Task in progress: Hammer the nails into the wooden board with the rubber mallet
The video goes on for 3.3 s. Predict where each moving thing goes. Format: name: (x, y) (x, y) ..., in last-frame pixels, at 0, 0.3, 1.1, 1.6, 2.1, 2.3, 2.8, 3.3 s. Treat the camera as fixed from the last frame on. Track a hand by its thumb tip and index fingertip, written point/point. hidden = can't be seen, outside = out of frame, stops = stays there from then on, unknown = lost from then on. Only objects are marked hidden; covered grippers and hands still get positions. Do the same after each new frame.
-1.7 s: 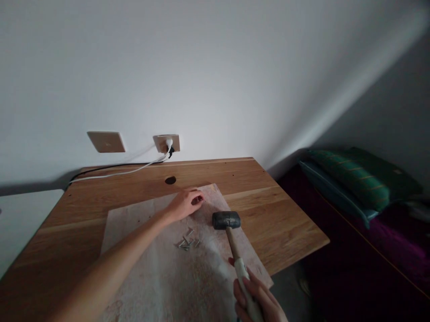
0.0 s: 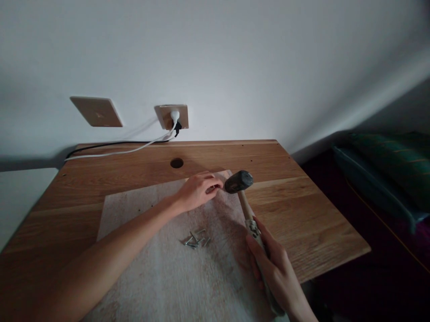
rubber mallet: (251, 221) (250, 220) (249, 217) (255, 220) (253, 231) (253, 231) (245, 222) (248, 225)
left hand: (217, 188)/(221, 190) (217, 188)/(221, 191) (216, 189)/(224, 184) stops
right hand: (247, 233)/(247, 218) (247, 233)/(247, 217) (243, 231)/(243, 221) (247, 235)/(248, 227) (249, 246)/(250, 234) (249, 246)/(248, 233) (245, 233)/(242, 231) (244, 234)/(241, 230)

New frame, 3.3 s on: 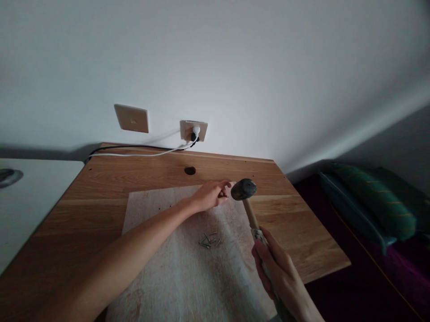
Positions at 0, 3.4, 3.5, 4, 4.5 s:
left hand: (224, 199)/(232, 191) (217, 200)/(217, 198) stops

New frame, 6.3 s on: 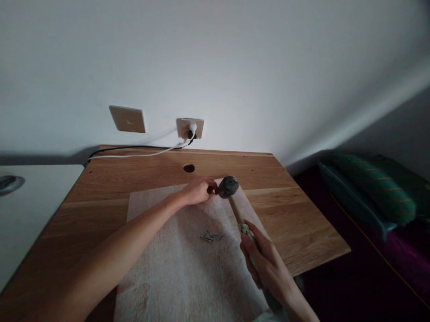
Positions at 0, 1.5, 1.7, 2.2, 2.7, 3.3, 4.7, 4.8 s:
rubber mallet: (241, 222) (239, 222) (243, 222) (241, 223) (248, 230) (260, 232) stops
left hand: (213, 195)/(216, 196) (213, 195)/(215, 195) (214, 195)/(215, 196) (213, 195)/(215, 196) (212, 195)/(216, 195) (214, 195)/(215, 195) (210, 192)/(211, 193) (210, 189)/(210, 188)
right hand: (242, 232)/(239, 224) (240, 236)/(237, 225) (243, 234)/(239, 224) (241, 234)/(237, 225) (249, 241)/(244, 231) (261, 241)/(254, 236) stops

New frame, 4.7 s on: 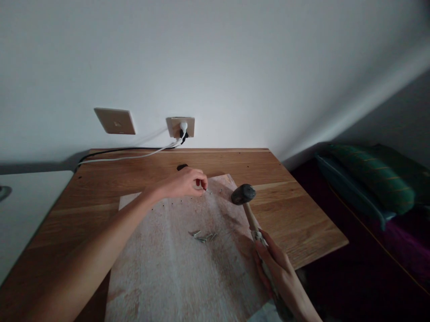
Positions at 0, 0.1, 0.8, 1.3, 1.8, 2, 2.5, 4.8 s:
rubber mallet: (254, 229) (252, 229) (254, 228) (254, 228) (255, 228) (255, 228) (229, 228) hidden
left hand: (202, 192)/(203, 193) (202, 188)/(202, 188) (201, 195)/(201, 196) (201, 195)/(200, 196) (202, 197)/(200, 194) (201, 196)/(199, 196) (200, 197)/(201, 196) (188, 224)/(197, 229)
right hand: (254, 238)/(248, 232) (254, 238)/(248, 232) (255, 238)/(249, 232) (254, 238)/(249, 234) (255, 239)/(249, 235) (255, 239)/(249, 236) (229, 237)/(225, 230) unknown

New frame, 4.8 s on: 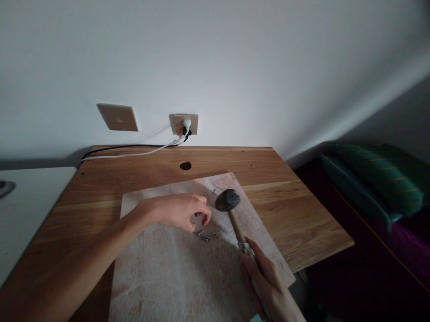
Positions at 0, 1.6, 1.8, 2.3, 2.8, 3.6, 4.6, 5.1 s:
rubber mallet: hidden (241, 240) (242, 240) (241, 240) (234, 237) (218, 224) stops
small metal nail: (201, 229) (199, 187) (200, 190) (195, 195) stops
left hand: (192, 223)/(201, 228) (192, 195)/(194, 199) (194, 196)/(194, 200) (197, 198)/(193, 195) (191, 198)/(194, 197) stops

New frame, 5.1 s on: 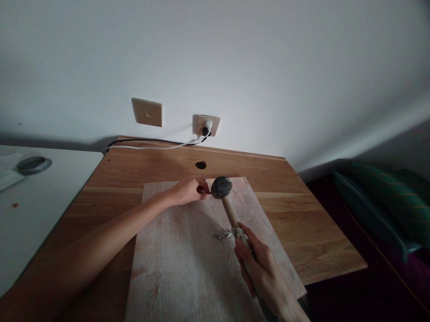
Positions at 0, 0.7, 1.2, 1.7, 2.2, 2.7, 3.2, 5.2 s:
rubber mallet: (235, 225) (237, 224) (235, 227) (255, 240) (255, 239) (256, 240) (255, 240) hidden
small metal nail: hidden hidden hidden hidden (211, 221) (199, 196) (197, 192) (202, 216)
left hand: (206, 195)/(207, 198) (210, 196)/(210, 196) (211, 203)/(212, 186) (215, 240)/(216, 237) (206, 222)/(206, 223) (191, 197)/(200, 201) (188, 194)/(195, 198) (202, 220)/(215, 198)
right hand: (234, 237)/(231, 227) (235, 235)/(230, 225) (236, 237)/(232, 227) (256, 251)/(249, 243) stops

